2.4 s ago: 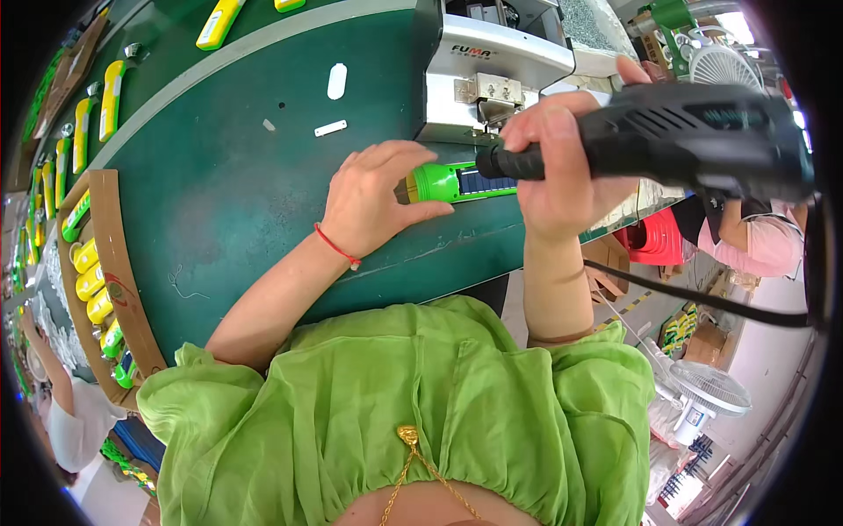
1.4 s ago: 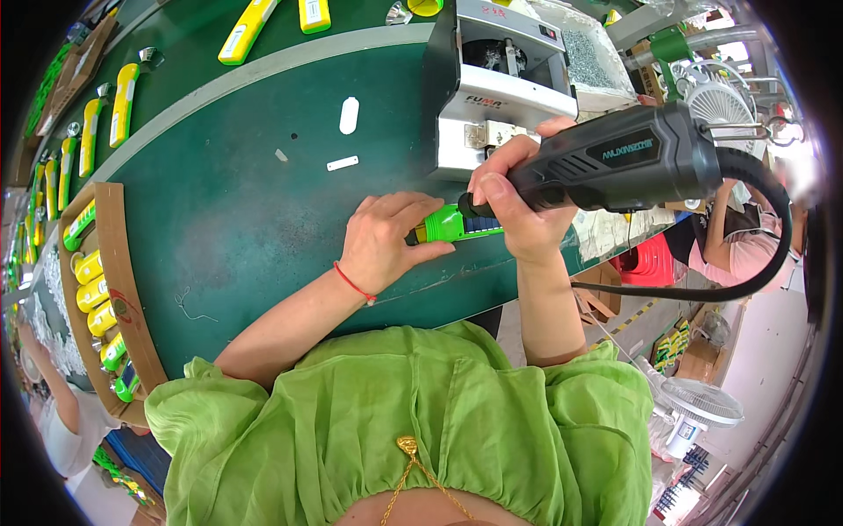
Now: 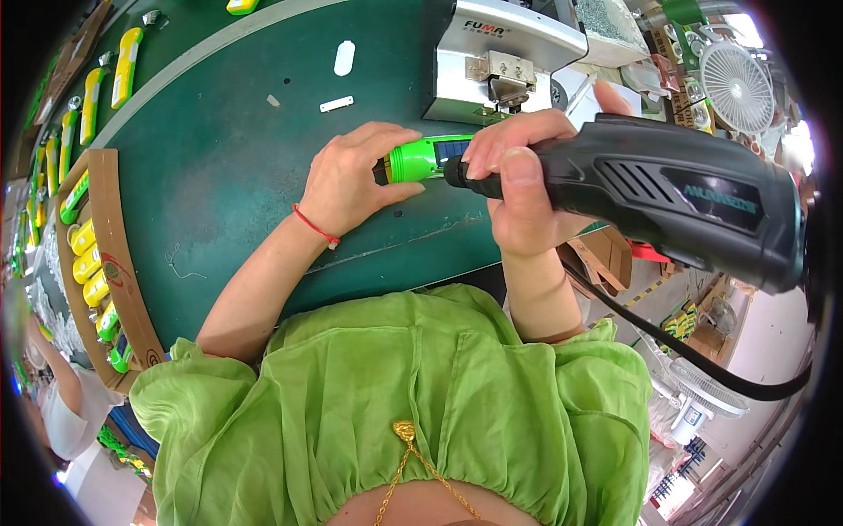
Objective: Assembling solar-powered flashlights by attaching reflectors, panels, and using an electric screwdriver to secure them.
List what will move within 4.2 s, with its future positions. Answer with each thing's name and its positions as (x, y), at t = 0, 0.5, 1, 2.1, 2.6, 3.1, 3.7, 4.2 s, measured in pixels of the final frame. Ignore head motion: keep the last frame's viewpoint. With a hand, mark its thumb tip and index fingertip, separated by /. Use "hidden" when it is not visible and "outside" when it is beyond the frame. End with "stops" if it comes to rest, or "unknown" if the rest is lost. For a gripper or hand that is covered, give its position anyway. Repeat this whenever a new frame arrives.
black electric screwdriver: (645, 191) (591, 217) (693, 198) (644, 170) (654, 171) (655, 131) (704, 145) (696, 69)
green and yellow solar flashlight: (441, 156) (436, 169) (397, 165) outside outside stops
green and yellow solar flashlight: (126, 66) (126, 66) (126, 66) (126, 66) (126, 66) (126, 66) (125, 64) (342, 142)
pair of yellow flashlights: (242, 5) (242, 5) (242, 5) (242, 5) outside (72, 283) (78, 287) (86, 291)
left hand: (413, 186)/(417, 141) (417, 197)/(420, 149) (358, 207)/(348, 153) outside outside (84, 262)/(85, 284) (131, 80)/(139, 66) (404, 164)/(404, 114)
right hand: (501, 146)/(553, 101) (457, 187)/(523, 128) (577, 170)/(648, 90) (546, 143)/(615, 104) (567, 146)/(626, 99) (601, 117)/(636, 66) (605, 95)/(670, 59) (574, 28)/outside

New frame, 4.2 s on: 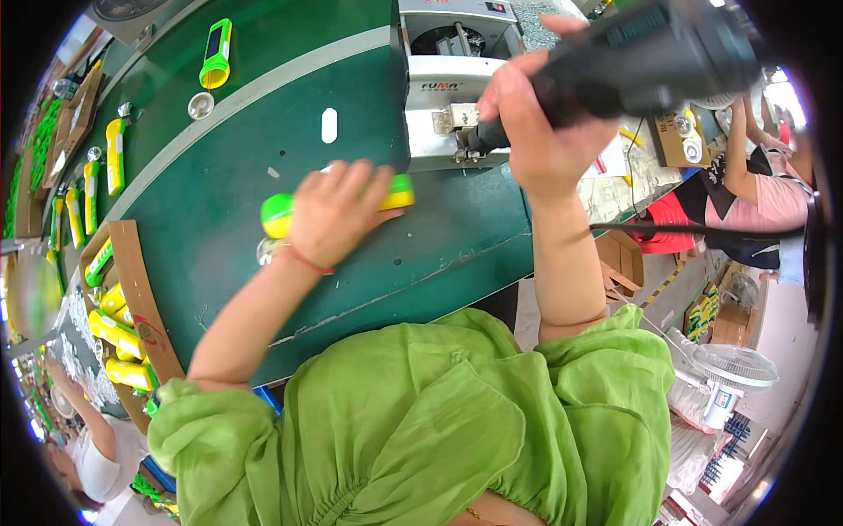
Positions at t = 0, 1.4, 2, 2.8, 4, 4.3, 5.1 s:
black electric screwdriver: (626, 72) (538, 125) (628, 137) (583, 185) (616, 80) (579, 38) (546, 91)
green and yellow solar flashlight: (337, 204) (377, 231) (379, 219) (379, 217) (433, 198) (442, 195) (434, 198)
left hand: (395, 215)/(387, 171) (429, 233)/(420, 196) (426, 226)/(419, 184) (417, 227)/(419, 184) (394, 240)/(387, 188) (406, 231)/(396, 185) (424, 229)/(412, 183)
right hand: (503, 73)/(538, 28) (443, 147)/(482, 101) (564, 104)/(611, 49) (476, 175)/(518, 129) (522, 70)/(552, 15) (512, 45)/(530, 7) (437, 123)/(474, 81)

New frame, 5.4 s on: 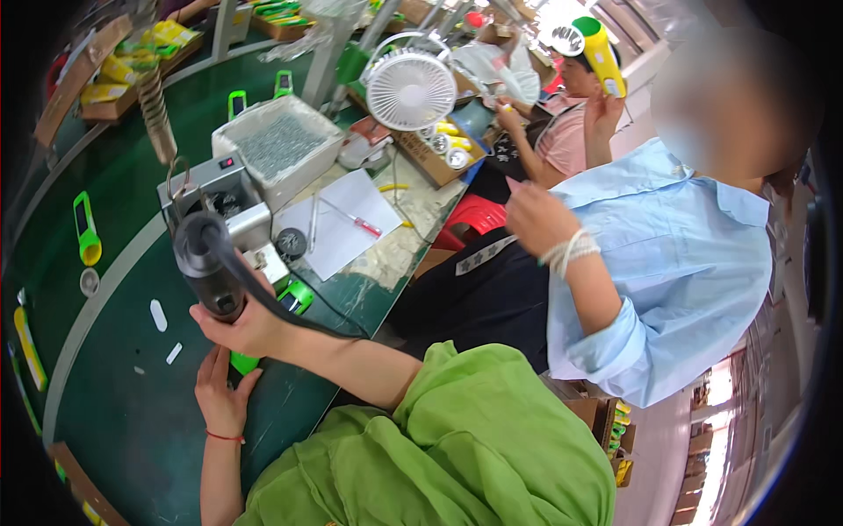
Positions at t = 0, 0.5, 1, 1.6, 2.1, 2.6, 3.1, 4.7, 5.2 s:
black electric screwdriver: (208, 267) (191, 272) (246, 230) (302, 188) (328, 236) (261, 182) (310, 216) (320, 298) (321, 315)
green and yellow solar flashlight: (270, 329) (269, 327) (257, 334) (267, 332) (265, 333) (265, 332) (262, 337) stops
left hand: (256, 374)/(228, 346) (255, 375)/(226, 346) (263, 362)/(234, 330) (257, 374)/(232, 344) (254, 374)/(230, 343) (255, 375)/(230, 343) (251, 369)/(224, 340) (263, 377)/(236, 342) (260, 375)/(244, 347)
right hand: (199, 311)/(207, 269) (194, 326)/(193, 257) (208, 294)/(210, 252) (232, 238)/(245, 174) (255, 261)/(275, 203) (213, 227)/(216, 175) (248, 249)/(260, 171) (254, 339)/(270, 246) (252, 342)/(270, 262)

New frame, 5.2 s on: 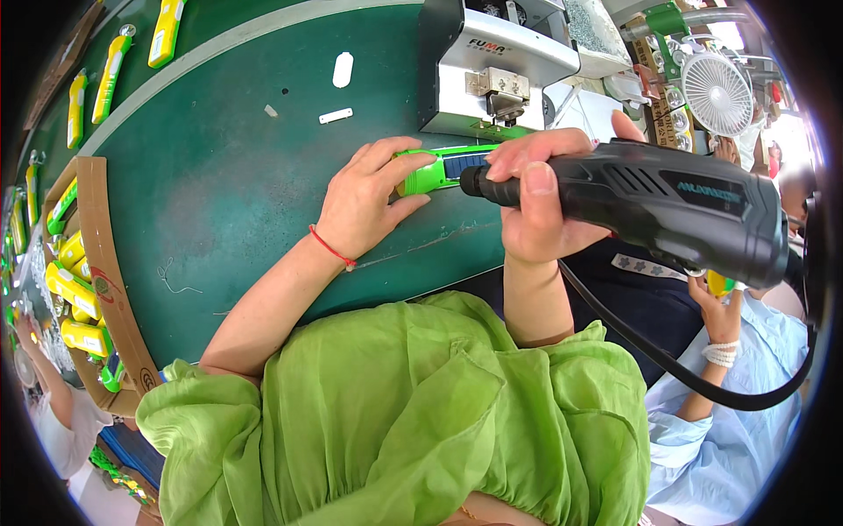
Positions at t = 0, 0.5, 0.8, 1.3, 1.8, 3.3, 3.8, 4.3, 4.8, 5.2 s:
black electric screwdriver: (639, 204) (631, 213) (604, 233) (585, 247) (594, 193) (660, 171) (647, 284) (615, 278) (641, 232) (688, 148)
green and yellow solar flashlight: (450, 167) (445, 168) (449, 168) (455, 170) (438, 168) outside (310, 122) outside stops
green and yellow solar flashlight: (166, 29) (166, 29) (166, 29) (166, 29) (166, 29) (166, 29) (166, 29) (166, 29) (123, 5) (361, 165)
left hand: (418, 200)/(429, 160) (414, 201)/(428, 162) (418, 202)/(429, 164) (420, 205)/(428, 164) (420, 205)/(428, 157) (237, 61)/(254, 26) (269, 160)/(258, 106) outside (183, 41)/(183, 25) (399, 189)/(424, 153)
right hand: (530, 162)/(605, 108) (520, 181)/(602, 128) (482, 186)/(558, 133) (456, 210)/(537, 156) (474, 153)/(551, 105) (542, 136)/(619, 67) (542, 271)/(628, 182) (532, 264)/(602, 211) (563, 207)/(629, 158) (612, 123)/(668, 82)

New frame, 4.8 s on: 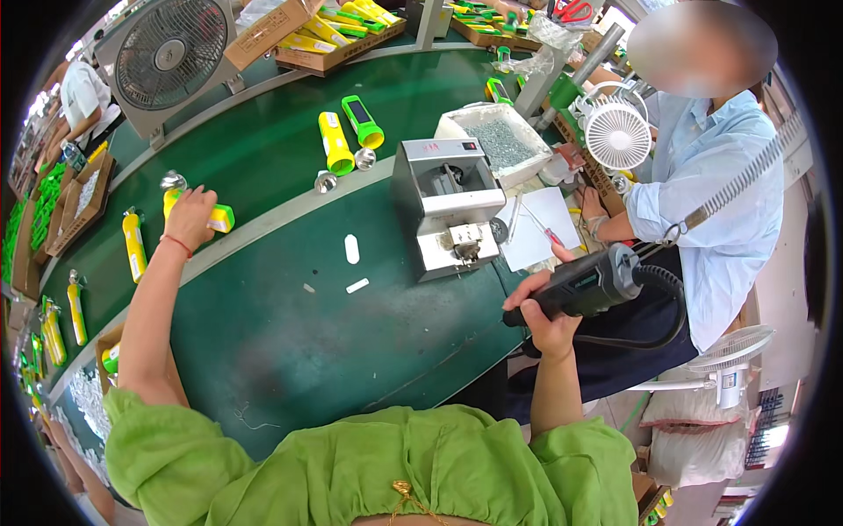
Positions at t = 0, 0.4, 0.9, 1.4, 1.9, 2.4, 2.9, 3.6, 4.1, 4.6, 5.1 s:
black electric screwdriver: (580, 288) (583, 219) (561, 195) (533, 211) (523, 215) (517, 217) (589, 227) (568, 265) (548, 294) (548, 298) (558, 205)
green and yellow solar flashlight: (200, 210) (387, 315) (407, 326) (408, 314) (407, 315) (406, 315) (404, 317) (402, 316) (401, 315) (405, 318) (441, 302)
left hand: (215, 222)/(212, 207) (416, 323)/(425, 294) (440, 336)/(429, 305) (442, 322)/(430, 294) (441, 324)/(429, 296) (444, 320)/(433, 294) (440, 326)/(433, 295) (438, 321)/(432, 292) (437, 321)/(433, 291) (377, 353)/(374, 304) (408, 333)/(405, 298)
right hand: (520, 299)/(555, 244) (526, 237)/(556, 182) (491, 210)/(509, 194) (481, 222)/(498, 213) (453, 248)/(477, 222) (456, 248)/(479, 207) (536, 217)/(565, 181) (507, 263)/(537, 216) (480, 291)/(516, 255) (472, 297)/(501, 262) (515, 203)/(541, 154)

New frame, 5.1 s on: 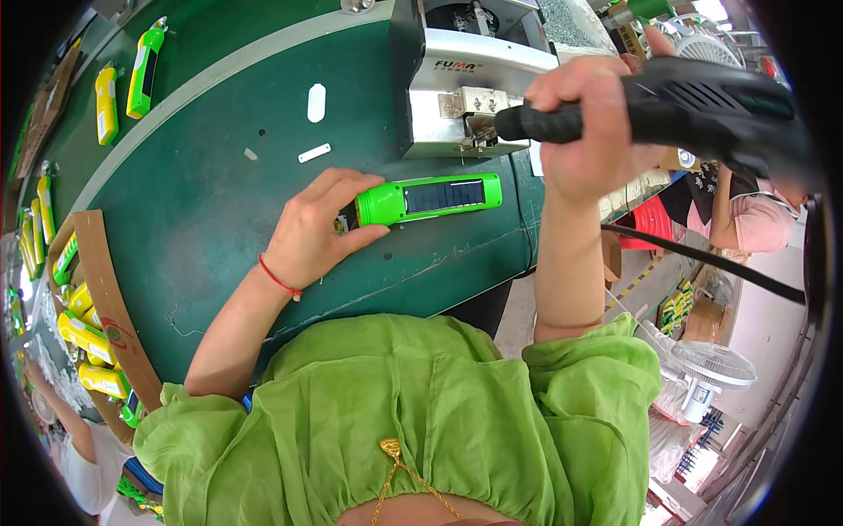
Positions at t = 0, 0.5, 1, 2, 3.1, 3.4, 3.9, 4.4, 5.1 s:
black electric screwdriver: (665, 116) (619, 127) (620, 132) (670, 165) (655, 129) (648, 120) (616, 212) (578, 271) (592, 206)
green and yellow solar flashlight: (429, 199) (448, 199) (448, 201) (434, 187) (438, 182) (440, 182) (431, 182) (428, 188) (417, 197)
left hand: (376, 232)/(378, 183) (417, 228)/(415, 178) (419, 229)/(416, 183) (389, 223)/(386, 173) (393, 216)/(397, 169) (394, 217)/(397, 170) (395, 212)/(399, 167) (399, 219)/(401, 172) (391, 226)/(392, 180)
right hand: (601, 79)/(652, 33) (530, 108)/(574, 44) (510, 122)/(562, 52) (612, 115)/(682, 72) (585, 88)/(649, 41) (575, 80)/(632, 32) (539, 165)/(605, 86) (447, 217)/(512, 156) (471, 186)/(547, 114)

